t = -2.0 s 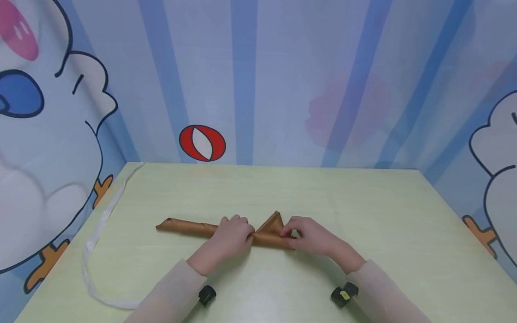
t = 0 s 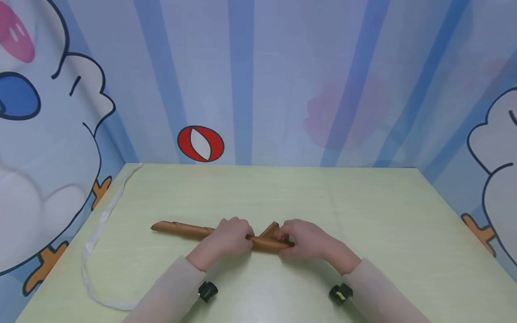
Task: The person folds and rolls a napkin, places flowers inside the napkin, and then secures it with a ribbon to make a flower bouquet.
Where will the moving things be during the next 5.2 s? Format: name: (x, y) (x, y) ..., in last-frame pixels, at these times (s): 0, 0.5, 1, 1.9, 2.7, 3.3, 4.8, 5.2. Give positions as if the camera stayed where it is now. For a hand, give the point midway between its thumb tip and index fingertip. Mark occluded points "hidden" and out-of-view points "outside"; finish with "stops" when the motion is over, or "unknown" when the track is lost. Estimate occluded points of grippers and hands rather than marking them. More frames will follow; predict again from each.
brown rolled napkin: (221, 236) (222, 233) (223, 230) (224, 226) (228, 224) (233, 227) (250, 230) (256, 242)
left hand: (249, 238) (253, 230) (255, 233) (258, 225) (258, 234) (259, 236) (263, 243) (264, 257)
right hand: (278, 241) (277, 234) (278, 231) (277, 230) (276, 240) (277, 248) (273, 262) (273, 281)

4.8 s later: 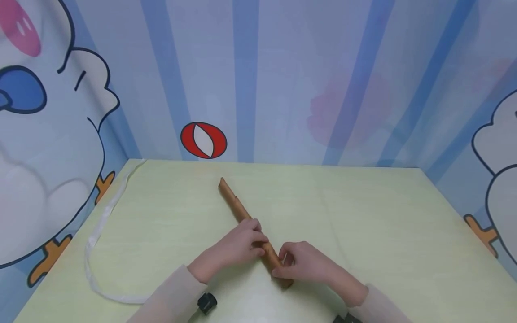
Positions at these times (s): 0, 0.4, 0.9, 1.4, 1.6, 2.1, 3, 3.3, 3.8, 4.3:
brown rolled napkin: (252, 227) (258, 239) (268, 252) stops
left hand: (264, 240) (265, 254) (270, 270) (271, 273) (271, 273) (230, 240) (117, 209) (113, 211) (111, 220) unknown
right hand: (275, 260) (274, 278) (268, 292) (265, 294) stops

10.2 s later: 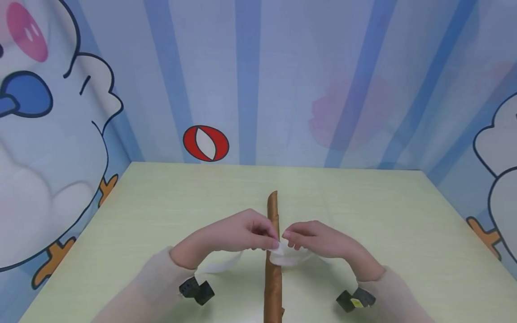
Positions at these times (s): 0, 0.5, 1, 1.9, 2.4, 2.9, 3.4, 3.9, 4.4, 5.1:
white ribbon: (279, 250) (280, 251) (278, 244) (274, 201) (267, 189) (269, 189) (266, 193) (265, 198) (265, 205) (265, 217)
left hand: (275, 240) (277, 241) (266, 232) (248, 198) (239, 184) (241, 186) (239, 192) (237, 195) (235, 201) (234, 212)
right hand: (283, 232) (275, 226) (276, 235) (298, 200) (295, 187) (295, 185) (294, 189) (294, 196) (296, 204) (297, 215)

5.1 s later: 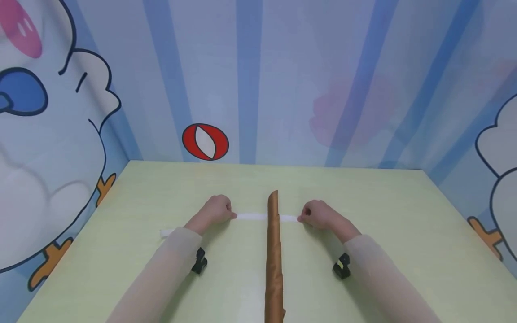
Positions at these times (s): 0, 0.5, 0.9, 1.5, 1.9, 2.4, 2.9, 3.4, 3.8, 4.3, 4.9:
white ribbon: (265, 217) (264, 226) (265, 234) stops
left hand: (234, 212) (232, 220) (231, 227) (231, 231) (231, 231) (231, 230) (231, 230) (231, 231) (231, 231) (231, 231) (232, 223)
right hand: (298, 215) (298, 224) (300, 232) (304, 236) (319, 235) (343, 236) (334, 237) (298, 229) (299, 235) (302, 234) (312, 225)

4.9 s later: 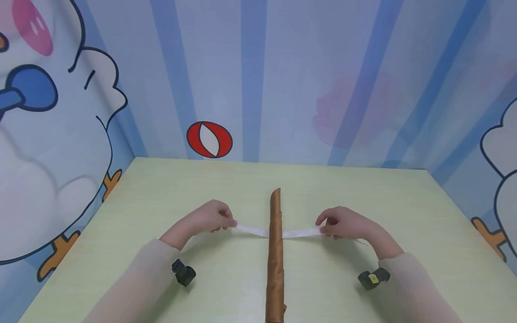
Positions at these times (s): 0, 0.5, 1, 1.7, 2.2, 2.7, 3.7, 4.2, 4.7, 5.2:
white ribbon: (266, 233) (266, 231) (267, 223) (273, 217) (273, 216) (274, 215) (282, 213) (283, 211) (280, 213) (279, 212)
left hand: (235, 220) (244, 204) (264, 197) (282, 196) (274, 199) (280, 210) (276, 208) stops
right hand: (314, 223) (317, 214) (298, 204) (274, 204) (278, 203) (276, 205) (287, 198) (300, 193) (308, 195) (288, 211)

